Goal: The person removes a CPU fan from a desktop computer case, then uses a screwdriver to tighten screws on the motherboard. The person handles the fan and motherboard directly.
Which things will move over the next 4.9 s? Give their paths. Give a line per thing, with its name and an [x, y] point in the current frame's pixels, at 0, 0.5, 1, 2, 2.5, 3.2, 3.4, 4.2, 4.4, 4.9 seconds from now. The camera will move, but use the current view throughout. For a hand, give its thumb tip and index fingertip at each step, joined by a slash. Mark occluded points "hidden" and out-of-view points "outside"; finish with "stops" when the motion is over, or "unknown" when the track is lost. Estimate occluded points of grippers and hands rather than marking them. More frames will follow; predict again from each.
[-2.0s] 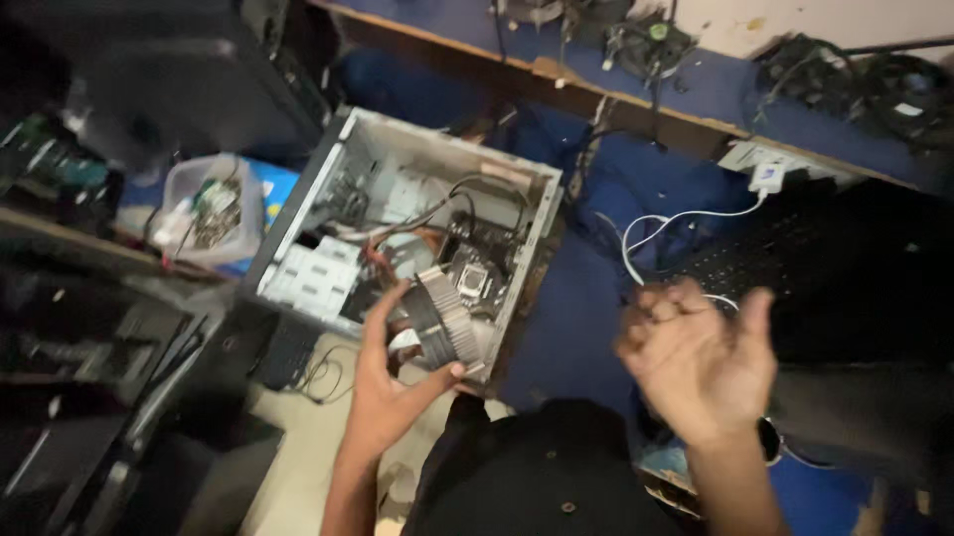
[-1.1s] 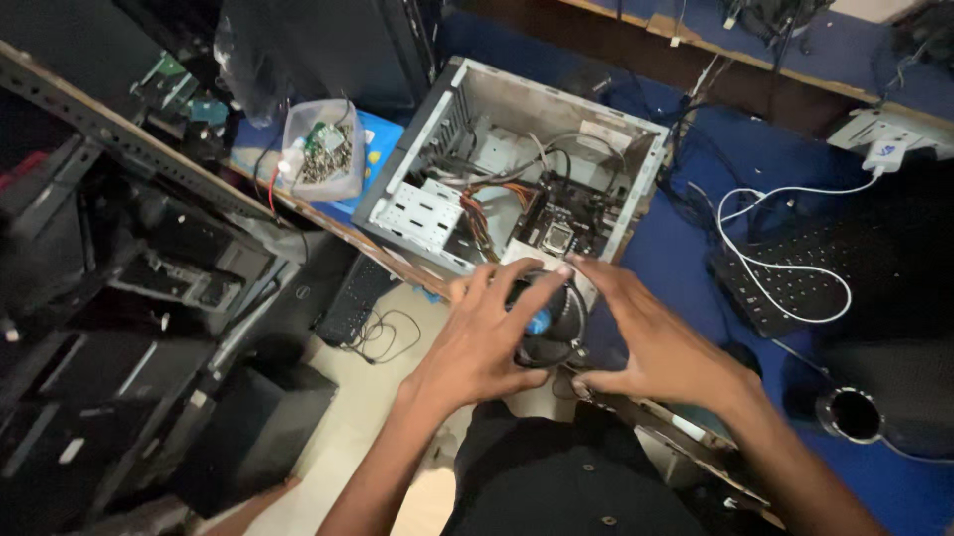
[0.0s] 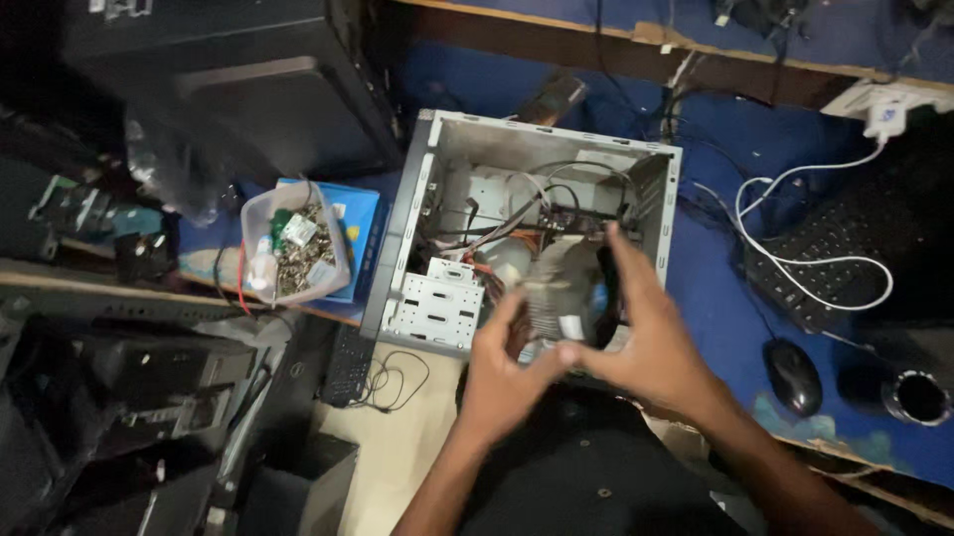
CPU cooler with black fan and metal heatsink: [566, 295] [574, 402] [449, 278] [519, 206] [513, 201] [532, 207] [526, 215] [496, 232] [491, 241] [533, 267]
left hand: [572, 350]/[548, 293] [316, 316]/[342, 288] [360, 272]/[454, 203] [435, 165]/[549, 131] [428, 155]/[542, 124] [449, 164]/[557, 137] [453, 168]/[535, 164] [431, 190]/[508, 189] [426, 208]/[507, 195] [486, 251]/[525, 224]
right hand: [573, 375]/[618, 242] [475, 299]/[535, 175] [457, 379]/[509, 224] [526, 362]/[516, 331] [553, 387]/[504, 368] [530, 363]/[519, 306] [609, 366]/[519, 400] [676, 350]/[661, 366] [689, 354]/[676, 370] [673, 332]/[659, 338]

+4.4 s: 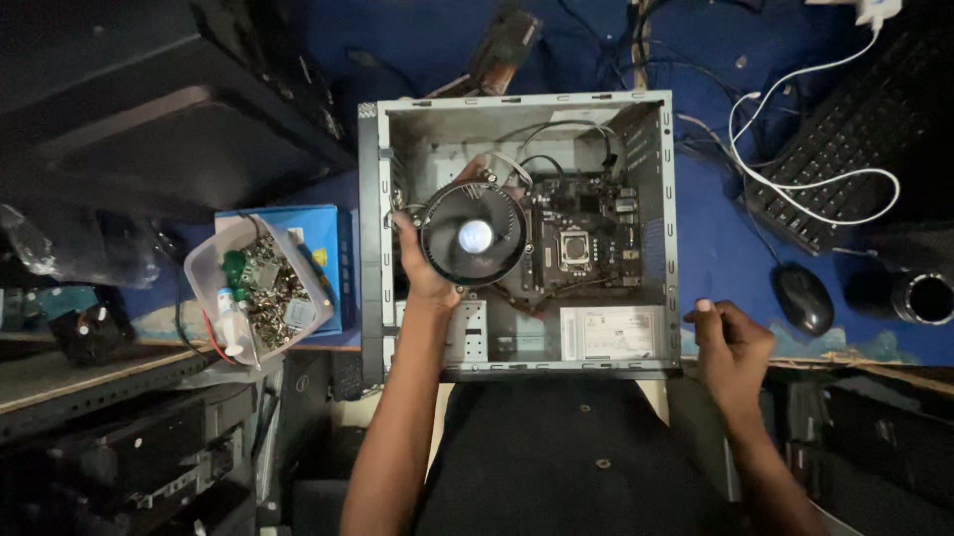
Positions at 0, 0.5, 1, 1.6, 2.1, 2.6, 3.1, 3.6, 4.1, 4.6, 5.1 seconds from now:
CPU cooler with black fan and metal heatsink: [474, 235] [527, 256] [601, 276] [567, 242] [577, 239] [579, 233] [575, 233] [574, 233] [581, 229] stops
left hand: [390, 218]/[479, 173] [472, 257]/[506, 201] [625, 333]/[554, 228] [425, 309]/[361, 286] [411, 310]/[351, 289] stops
right hand: [703, 304]/[690, 321] [687, 293]/[670, 294] [621, 288]/[609, 220] [581, 288]/[563, 198] [588, 286]/[571, 203] [589, 272]/[560, 199] [591, 276]/[561, 198] [590, 275]/[562, 196] [598, 275]/[575, 196] stops

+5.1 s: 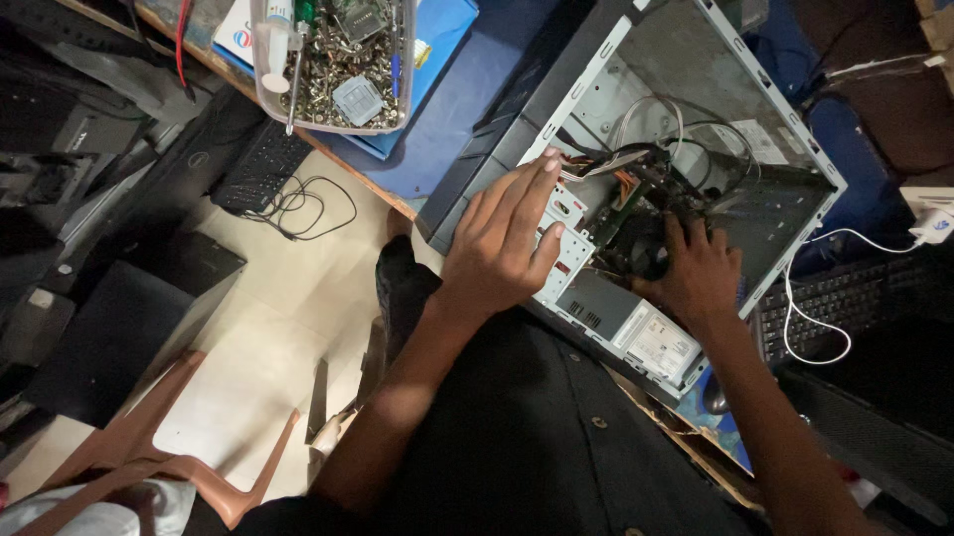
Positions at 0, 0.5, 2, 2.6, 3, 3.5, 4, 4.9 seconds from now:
CPU cooler with black fan and metal heatsink: [650, 247] [648, 250] [659, 247] [663, 263] [672, 252] [666, 262] [662, 256] [670, 252]
left hand: [553, 222]/[547, 160] [552, 224]/[549, 160] [649, 249]/[656, 228] [623, 271]/[650, 231] [653, 271]/[683, 212] [649, 297]/[690, 235] [645, 295]/[675, 247] [599, 255]/[623, 227]
right hand: [631, 295]/[672, 219] [631, 293]/[671, 218] [635, 279]/[661, 213] [659, 297]/[703, 230] [798, 421]/[825, 415] [716, 426]/[730, 416] [718, 421]/[733, 410] [691, 339]/[686, 325]

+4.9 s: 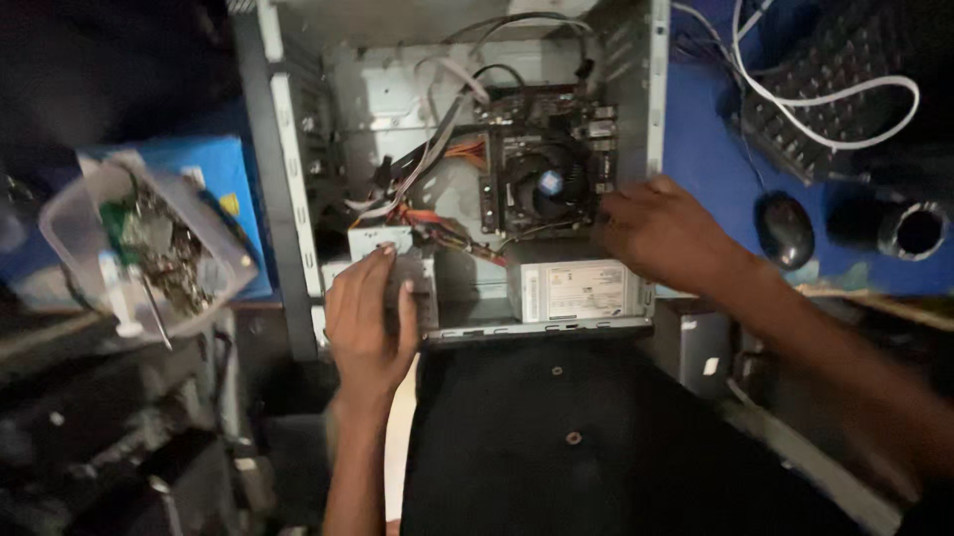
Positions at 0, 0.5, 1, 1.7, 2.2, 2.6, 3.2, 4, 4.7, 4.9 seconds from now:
CPU cooler with black fan and metal heatsink: [549, 180] [570, 162] [568, 163] [580, 170] [567, 157] [556, 152] [607, 54] [600, 215] [537, 256] [546, 242]
left hand: [402, 280]/[391, 251] [386, 361]/[370, 350] [548, 287]/[537, 273] [551, 259]/[530, 242] [511, 346]/[484, 335] [484, 380]/[456, 367] [483, 366]/[457, 354] [628, 345]/[438, 249] [532, 290]/[535, 206] [543, 282]/[543, 199]
right hand: [630, 247]/[615, 237] [630, 217]/[623, 218] [625, 204]/[599, 194] [584, 195]/[563, 148] [575, 203]/[531, 131] [572, 209]/[532, 133] [603, 68]/[575, 5] [700, 66]/[607, 99] [586, 338]/[509, 208] [606, 289]/[501, 199]

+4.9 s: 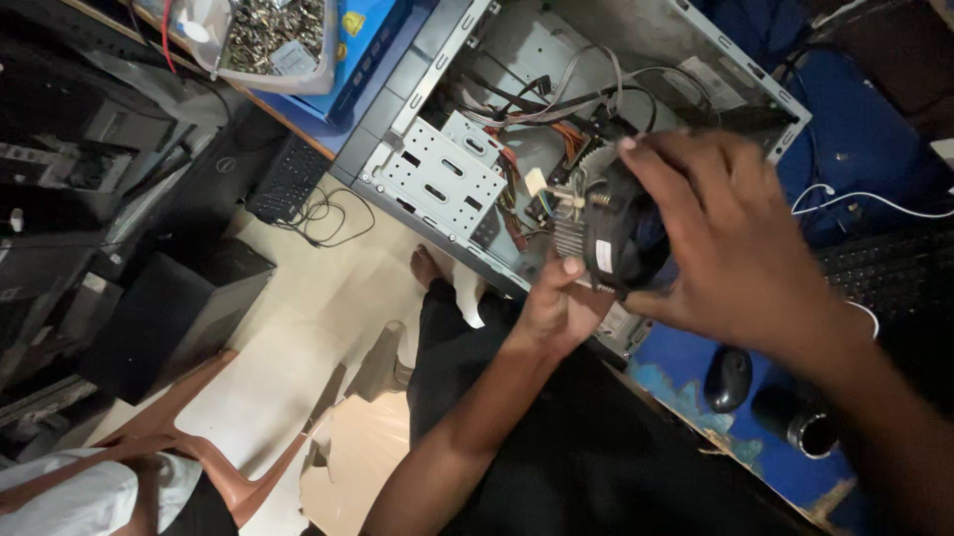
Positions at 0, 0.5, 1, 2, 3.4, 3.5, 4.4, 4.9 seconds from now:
CPU cooler with black fan and metal heatsink: [611, 223] [702, 166] [618, 205] [611, 208] [616, 206] [617, 207] [606, 202] [606, 206]
left hand: [580, 259]/[610, 203] [506, 219]/[488, 186] [504, 219]/[490, 197] [459, 183]/[455, 166] [461, 191]/[458, 169] [460, 191]/[459, 169] [453, 177]/[455, 162] [448, 175]/[451, 164]
right hand: [624, 299]/[630, 146] [716, 242]/[708, 94] [655, 248]/[593, 186] [637, 255]/[581, 208] [633, 259]/[579, 209] [632, 251]/[581, 209] [631, 253]/[573, 202] [620, 250]/[564, 203]

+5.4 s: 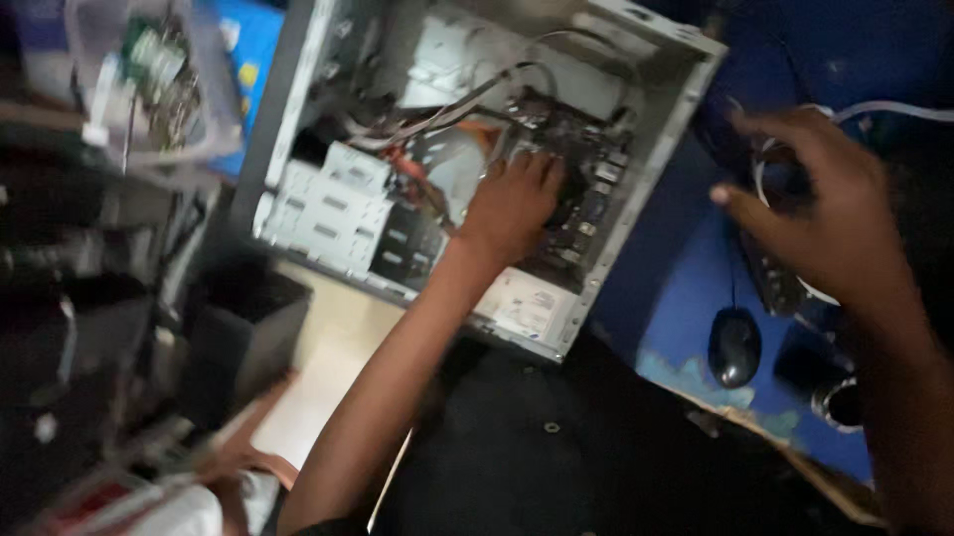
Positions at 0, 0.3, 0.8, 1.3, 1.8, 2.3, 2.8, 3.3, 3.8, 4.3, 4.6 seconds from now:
CPU cooler with black fan and metal heatsink: [540, 191] [559, 192] [547, 187] [545, 186] [536, 188] [539, 200] [534, 201] [538, 191] [540, 192] [549, 202] [549, 202]
left hand: [547, 221]/[557, 163] [541, 233]/[570, 163] [527, 216]/[561, 158] [528, 214]/[564, 163] [539, 191]/[559, 159] [418, 226]/[408, 191] [590, 251]/[550, 228] [580, 243]/[556, 204] [557, 255]/[549, 243] [156, 174]/[143, 172] [165, 180]/[191, 197]
right hand: [713, 199]/[737, 125] [767, 295]/[801, 255] [761, 304]/[795, 269] [761, 304]/[794, 269] [714, 273]/[743, 225] [626, 184]/[631, 162] [670, 260]/[676, 260] [703, 245]/[707, 239] [687, 181]/[689, 181] [633, 231]/[636, 240] [560, 240]/[567, 244]

